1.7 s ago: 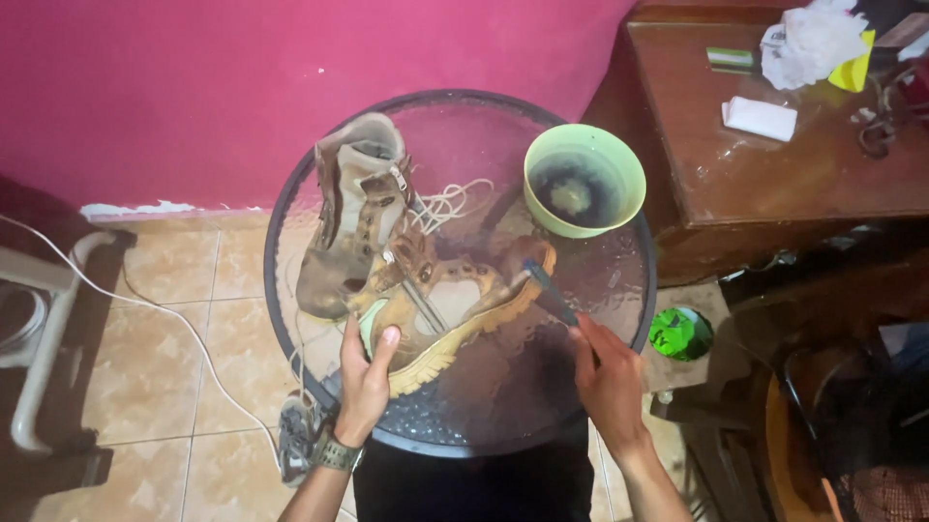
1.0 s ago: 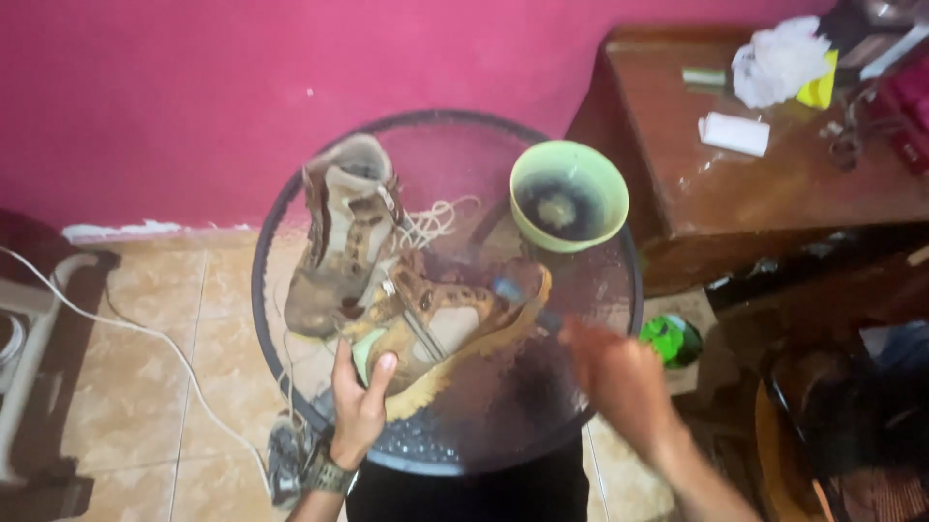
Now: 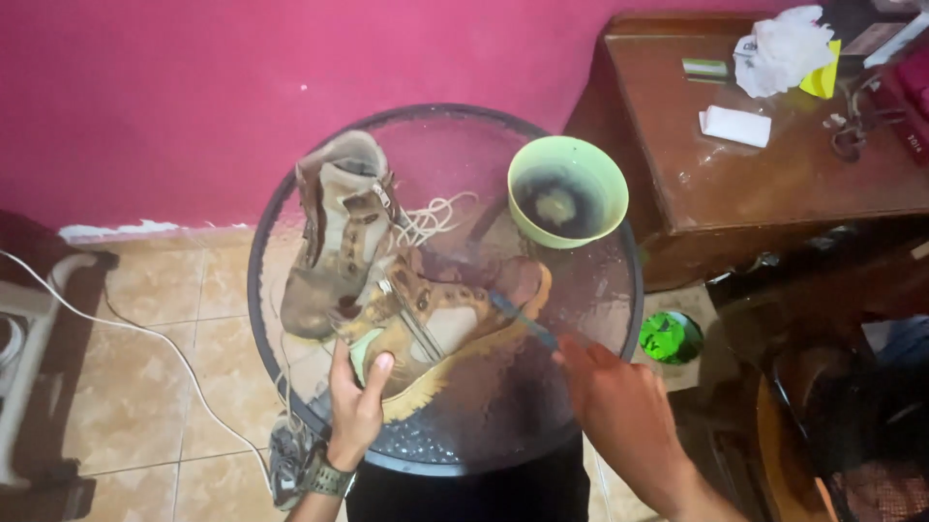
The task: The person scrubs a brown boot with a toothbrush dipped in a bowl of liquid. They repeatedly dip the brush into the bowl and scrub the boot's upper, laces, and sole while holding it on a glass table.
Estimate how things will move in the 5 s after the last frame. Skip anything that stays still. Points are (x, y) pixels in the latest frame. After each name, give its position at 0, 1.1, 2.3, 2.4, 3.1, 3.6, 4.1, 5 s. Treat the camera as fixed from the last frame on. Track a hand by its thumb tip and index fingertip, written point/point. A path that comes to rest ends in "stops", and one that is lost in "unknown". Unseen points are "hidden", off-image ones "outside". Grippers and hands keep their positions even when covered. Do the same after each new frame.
blue toothbrush: (537, 332) (529, 329) (535, 350) (535, 336) (593, 281) (549, 309) (572, 293) (594, 282)
left hand: (385, 353)/(366, 318) (389, 352)/(374, 325) (384, 350)/(344, 326) (382, 347)/(372, 320) (386, 349)/(370, 317) (388, 347)/(372, 318) (388, 348)/(357, 319) (388, 349)/(372, 313)
right hand: (560, 365)/(562, 342) (545, 363)/(558, 372) (558, 380)/(550, 367) (581, 366)/(567, 351) (611, 288)/(598, 272) (572, 317)/(555, 304) (583, 306)/(571, 278) (613, 288)/(606, 275)

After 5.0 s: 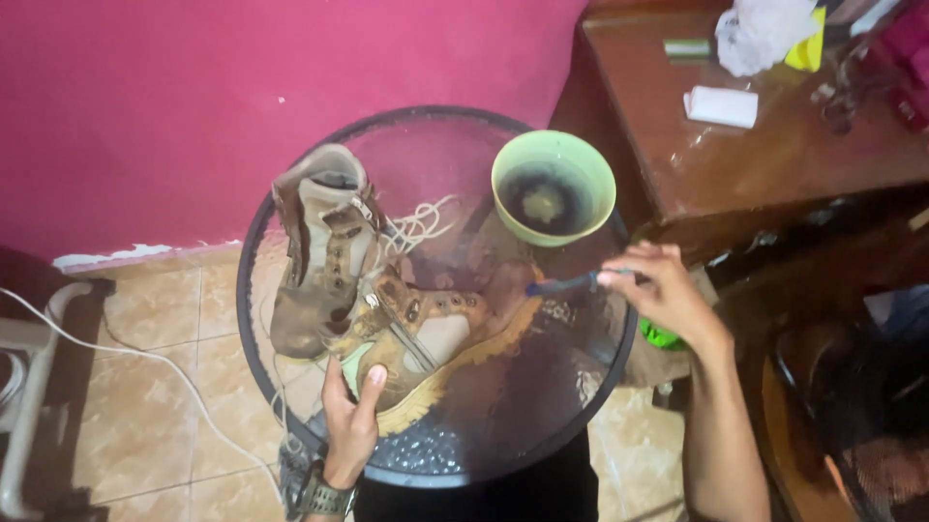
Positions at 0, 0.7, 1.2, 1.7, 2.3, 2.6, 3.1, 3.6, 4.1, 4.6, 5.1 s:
blue toothbrush: (585, 281) (551, 334) (520, 363) (617, 252) (589, 222) (571, 223) (610, 230) (612, 227) (601, 232) (609, 228) (597, 245)
left hand: (379, 366)/(361, 330) (380, 369)/(362, 330) (380, 368)/(362, 333) (379, 367)/(337, 341) (378, 365)/(363, 330) (377, 364)/(357, 327) (377, 366)/(357, 328) (378, 364)/(353, 327) (378, 365)/(359, 325) (378, 364)/(359, 326) (376, 365)/(366, 335)
right hand: (604, 286)/(597, 273) (575, 339)/(565, 328) (536, 379)/(536, 366) (627, 280)/(628, 260) (613, 240)/(610, 230) (589, 225)/(589, 227) (631, 259)/(627, 246) (634, 259)/(628, 243) (624, 256)/(620, 244) (627, 264)/(624, 242) (621, 273)/(617, 256)

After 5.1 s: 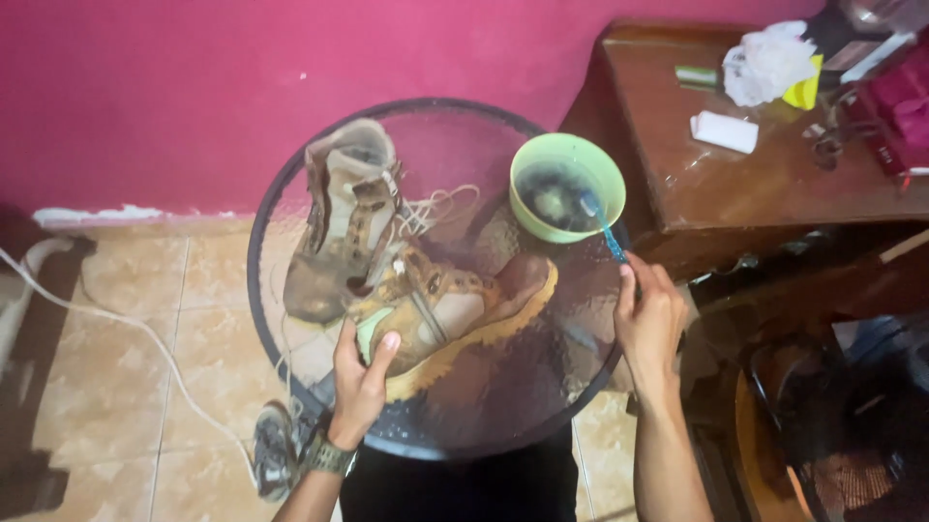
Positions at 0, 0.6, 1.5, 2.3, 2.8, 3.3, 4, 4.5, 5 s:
blue toothbrush: (610, 239) (617, 227) (593, 281) (497, 368) (537, 327) (554, 331) (534, 336) (504, 328) (483, 329)
left hand: (392, 333)/(381, 305) (403, 326)/(359, 307) (392, 336)/(350, 313) (391, 334)/(352, 309) (394, 331)/(380, 300) (392, 330)/(373, 298) (391, 331)/(363, 300) (394, 333)/(375, 299) (400, 339)/(381, 302)
right hand: (630, 267)/(626, 252) (629, 259)/(628, 241) (603, 319)/(599, 296) (524, 391)/(511, 376) (553, 367)/(547, 380) (567, 365)/(569, 341) (559, 376)/(546, 372) (538, 371)/(521, 348) (511, 379)/(505, 343)

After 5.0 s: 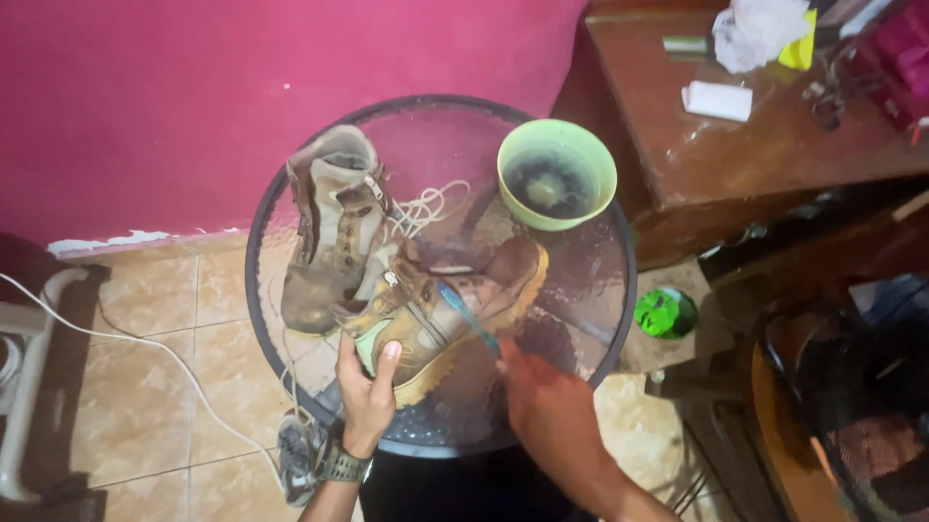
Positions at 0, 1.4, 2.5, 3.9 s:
blue toothbrush: (478, 326) (518, 309) (485, 341) (466, 310)
brown boot with yellow sole: (440, 312) (457, 312) (470, 314) (469, 304)
left hand: (393, 342)/(373, 307) (414, 352)/(339, 312) (421, 282)/(419, 273) (409, 280)/(411, 272)
right hand: (509, 375)/(501, 339) (543, 349)/(535, 327) (523, 388)/(503, 359) (488, 372)/(481, 356)

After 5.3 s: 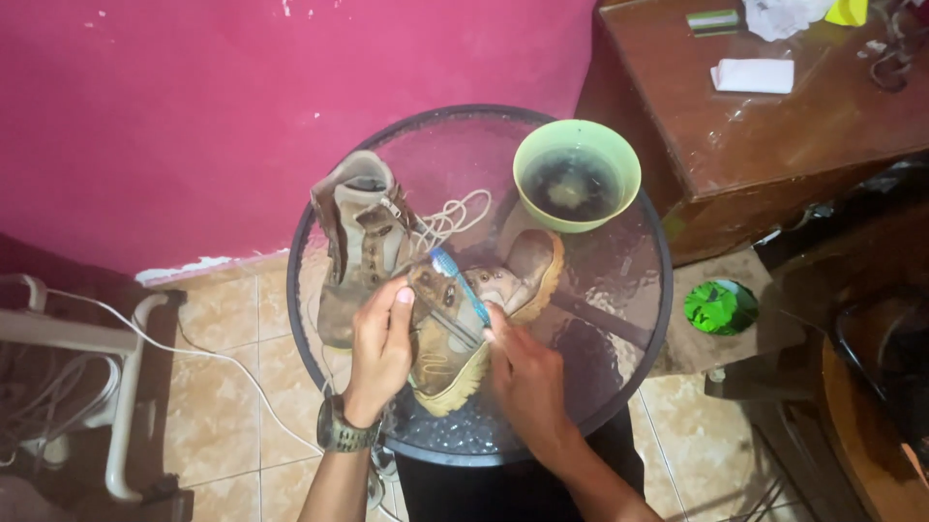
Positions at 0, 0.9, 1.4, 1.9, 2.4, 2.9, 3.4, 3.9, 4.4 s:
blue toothbrush: (469, 294) (466, 319) (481, 330) (508, 316) (524, 318) (533, 328) (527, 350) (503, 347) (496, 333)
right hand: (499, 338)/(489, 306) (513, 372)/(487, 334) (519, 369)/(504, 345) (527, 364)/(523, 346) (535, 360)/(536, 347) (545, 368)/(541, 358) (549, 376)/(548, 363) (534, 369)/(525, 352) (513, 370)/(512, 350)

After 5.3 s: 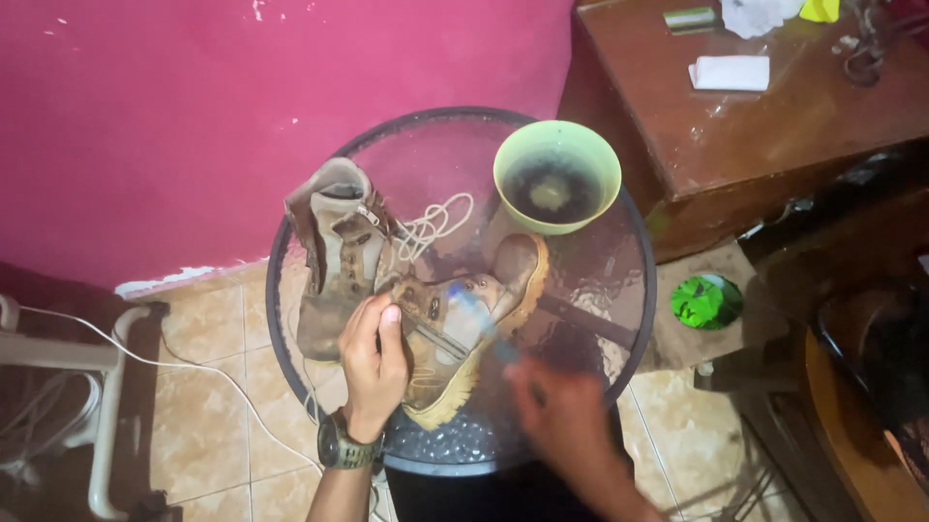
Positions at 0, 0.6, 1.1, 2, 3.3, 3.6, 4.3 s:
blue toothbrush: (493, 338) (504, 352) (498, 367) (486, 385) (492, 336) (487, 344) (489, 347)
left hand: (389, 308)/(401, 298) (385, 305)/(397, 289) (375, 297)/(388, 296) (370, 291)/(384, 301) (392, 304)/(408, 300) (389, 302)/(397, 330) (387, 303)/(405, 309)
right hand: (507, 375)/(511, 359) (523, 388)/(528, 387) (535, 381)/(529, 374) (524, 395)/(517, 383) (517, 373)/(518, 358) (512, 369)/(512, 355) (510, 383)/(508, 369)

